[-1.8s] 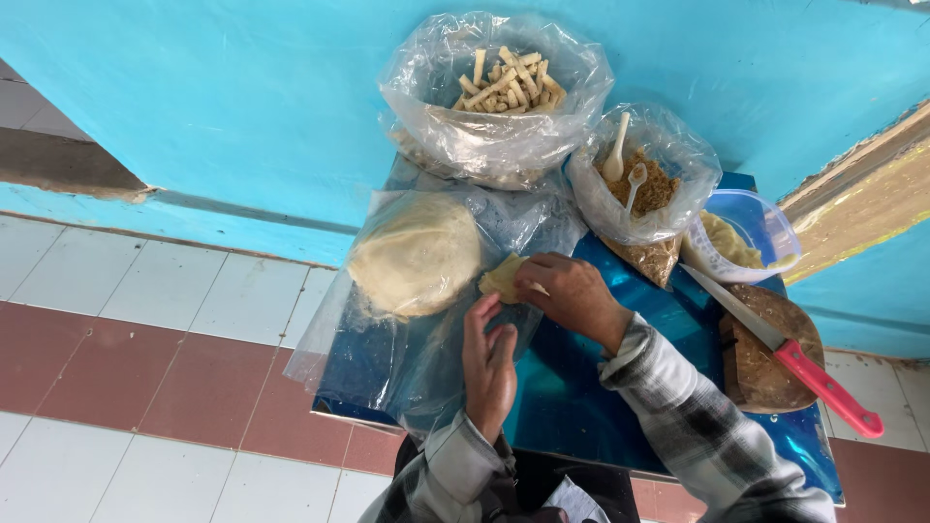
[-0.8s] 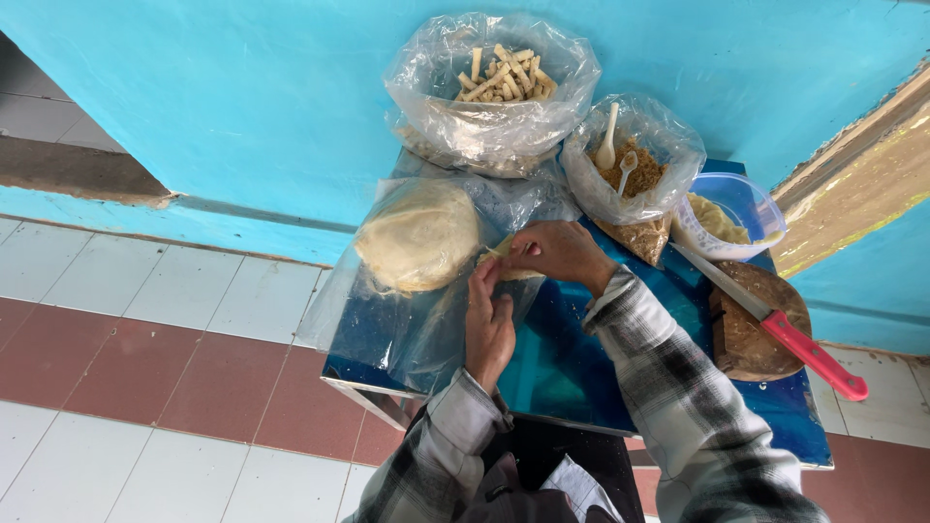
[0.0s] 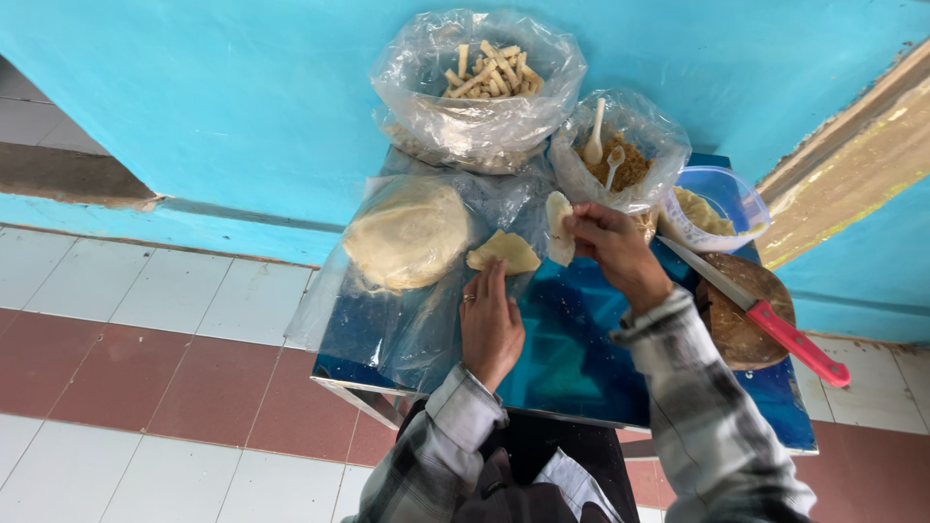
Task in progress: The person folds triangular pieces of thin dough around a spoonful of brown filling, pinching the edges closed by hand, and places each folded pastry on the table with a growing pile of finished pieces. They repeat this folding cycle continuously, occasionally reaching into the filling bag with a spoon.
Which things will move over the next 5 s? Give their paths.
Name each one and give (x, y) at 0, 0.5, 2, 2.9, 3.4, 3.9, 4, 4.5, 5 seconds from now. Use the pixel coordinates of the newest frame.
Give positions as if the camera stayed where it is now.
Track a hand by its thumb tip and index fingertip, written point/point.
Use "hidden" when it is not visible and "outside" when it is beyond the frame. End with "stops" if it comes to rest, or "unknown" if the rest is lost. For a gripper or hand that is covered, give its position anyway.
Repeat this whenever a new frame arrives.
thin triangular dough wrapper: (559, 228) (586, 360) (578, 358) stops
left hand: (510, 300)/(501, 258) (574, 357)/(569, 350) (543, 390)/(551, 374) (549, 389)/(552, 373) (547, 384)/(550, 369) (548, 387)/(552, 372) (549, 389)/(552, 371) (550, 388)/(553, 372) (547, 376)/(550, 364)
right hand: (571, 222)/(563, 218) (617, 344)/(598, 333) (684, 250)/(697, 232) (635, 332)/(608, 319) (612, 338)/(581, 320) (633, 354)/(592, 341) (632, 351)/(603, 340) (615, 360)/(580, 341) (565, 399)/(561, 356)

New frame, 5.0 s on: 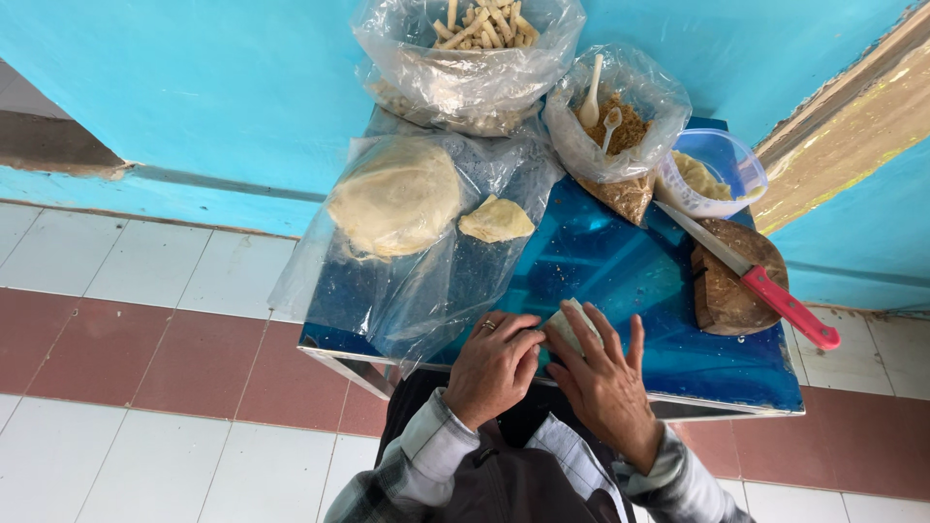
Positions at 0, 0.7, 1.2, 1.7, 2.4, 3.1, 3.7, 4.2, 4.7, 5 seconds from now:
thin triangular dough wrapper: (567, 323) (570, 336) (578, 363) (585, 371) (572, 344) (563, 327) (561, 333) (577, 351) (583, 371) (567, 360)
small clear plastic spoon: (609, 128) (609, 128) hidden hidden (639, 180) (582, 333) (583, 338) (681, 224) (624, 130) (624, 130)
left hand: (536, 347)/(539, 336) (533, 356)/(535, 346) (537, 385)/(542, 373) (546, 395)/(550, 382) (532, 364)/(537, 352) (556, 346)/(555, 307) (546, 347)/(546, 327) (558, 358)/(558, 345) (545, 384)/(538, 374) (535, 375)/(523, 358)
right hand: (553, 369)/(550, 327) (596, 351)/(605, 345) (605, 158)/(621, 148) (621, 171)/(618, 177) (656, 176)/(651, 177) (597, 344)/(589, 331) (607, 357)/(593, 336) (690, 241)/(688, 229) (620, 350)/(626, 342) (603, 372)/(617, 366)

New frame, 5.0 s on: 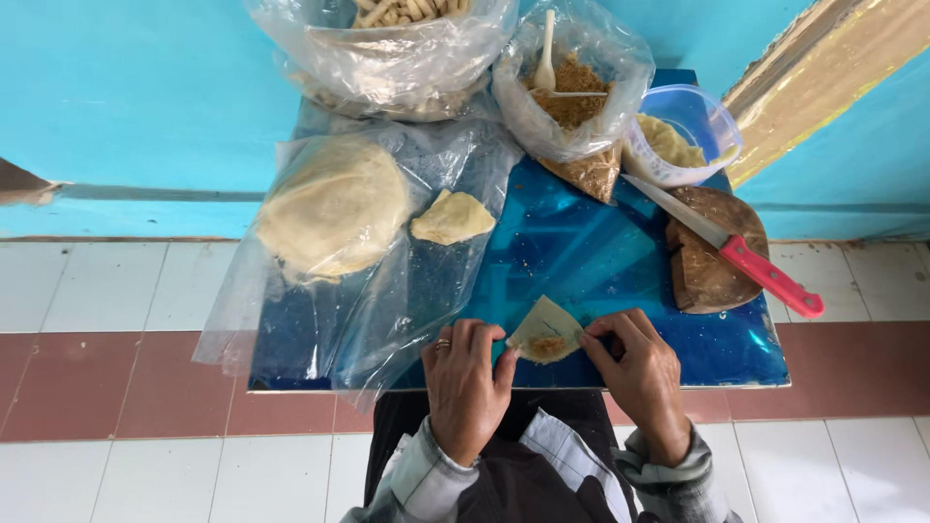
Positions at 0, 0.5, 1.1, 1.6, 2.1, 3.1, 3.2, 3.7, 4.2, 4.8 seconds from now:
thin triangular dough wrapper: (545, 333) (534, 308) (535, 307) (530, 289) (538, 288) (528, 281) (527, 280) (530, 275) stops
left hand: (513, 353)/(498, 338) (505, 317)/(499, 303) (530, 350)/(534, 310) (531, 309)/(531, 298) (531, 293)/(524, 271) (521, 296)/(521, 280) (520, 304)/(525, 290) (525, 284)/(519, 281) stops
right hand: (582, 338)/(596, 331) (564, 319)/(570, 298) (553, 346)/(550, 314) (543, 318)/(540, 303) (551, 315)/(542, 303) (534, 300)/(536, 289) (534, 293)/(536, 284) (535, 294)/(538, 285) (540, 290)/(539, 280) (539, 274)/(541, 263)

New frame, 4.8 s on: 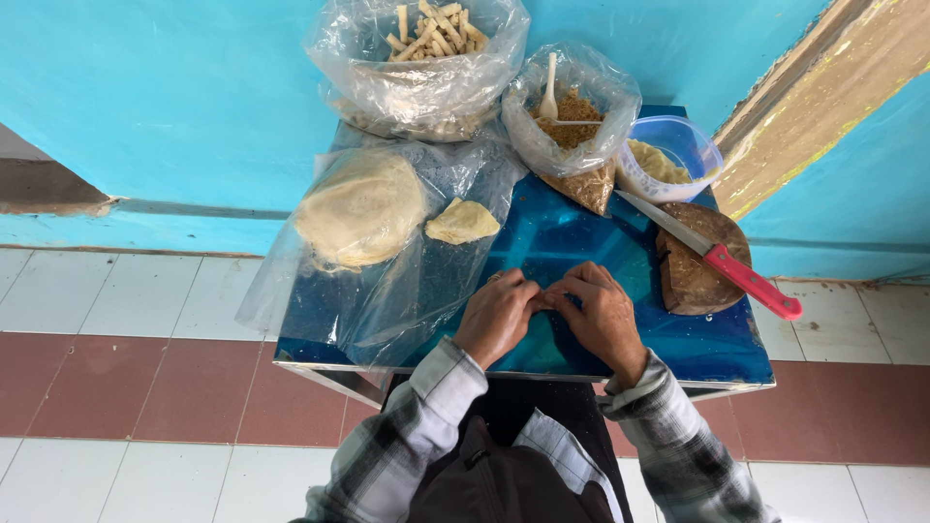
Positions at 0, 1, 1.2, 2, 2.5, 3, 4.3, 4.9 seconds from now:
thin triangular dough wrapper: (541, 298) (548, 283) (552, 280) hidden hidden hidden hidden hidden
left hand: (536, 303)/(532, 302) (538, 284)/(537, 278) (541, 281)/(537, 276) (449, 267)/(448, 253) (447, 251)/(448, 236) (435, 255)/(443, 238) (461, 208)/(456, 199) (455, 222)/(455, 217)
right hand: (549, 299)/(551, 289) (548, 299)/(543, 262) (554, 290)/(551, 272) (493, 244)/(494, 232) (486, 235)/(486, 224) (477, 227)/(481, 221) (475, 220)/(467, 210) (485, 210)/(480, 197)

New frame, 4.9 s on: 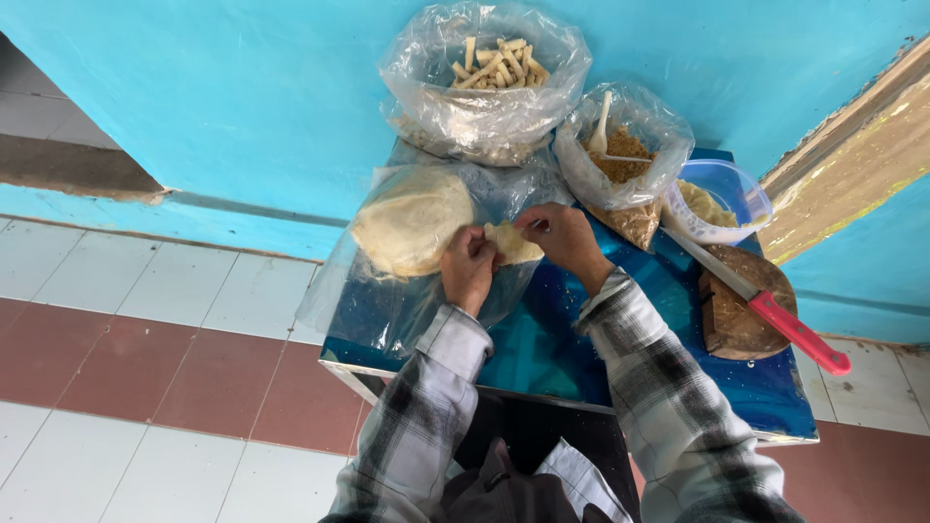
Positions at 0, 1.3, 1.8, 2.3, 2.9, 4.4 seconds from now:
thin triangular dough wrapper: (511, 241) (504, 238) (551, 222) (558, 274) (570, 357) (564, 354)
left hand: (490, 241)/(490, 237) (491, 235)/(492, 235) (489, 235)/(488, 236) (541, 331)/(543, 320) (551, 392)/(554, 371) (552, 396)/(548, 370)
right hand: (521, 233)/(517, 219) (505, 229)/(511, 225) (553, 208)/(553, 207) (624, 325)/(630, 318) (684, 238)/(701, 226) (564, 384)/(565, 344)

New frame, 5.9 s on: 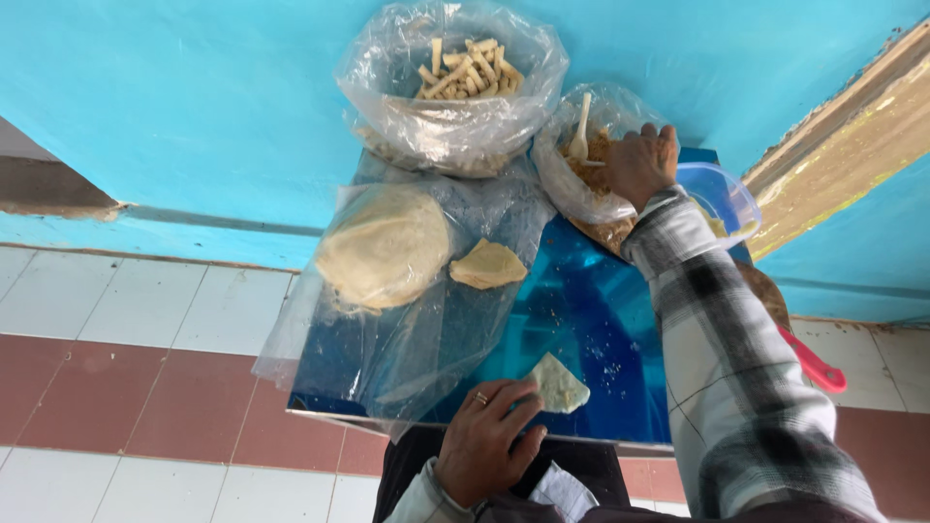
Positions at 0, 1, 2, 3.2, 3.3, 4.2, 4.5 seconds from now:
thin triangular dough wrapper: (558, 385) (563, 397) (555, 358) (552, 363) (553, 364) (553, 366) (546, 357)
small clear plastic spoon: (599, 164) (603, 169) (569, 358) (681, 281) (663, 278) (615, 168) (615, 168)
left hand: (539, 432)/(538, 404) (544, 449)/(542, 419) (544, 367)/(541, 330) (526, 369)/(515, 357) (526, 369)/(516, 358) (525, 369)/(513, 361) (523, 360)/(515, 361)
right hand: (600, 169)/(622, 169) (616, 169)/(619, 169) (587, 367)/(582, 354) (703, 289)/(707, 288) (685, 290)/(690, 285) (590, 366)/(604, 362) (569, 359)/(582, 352)

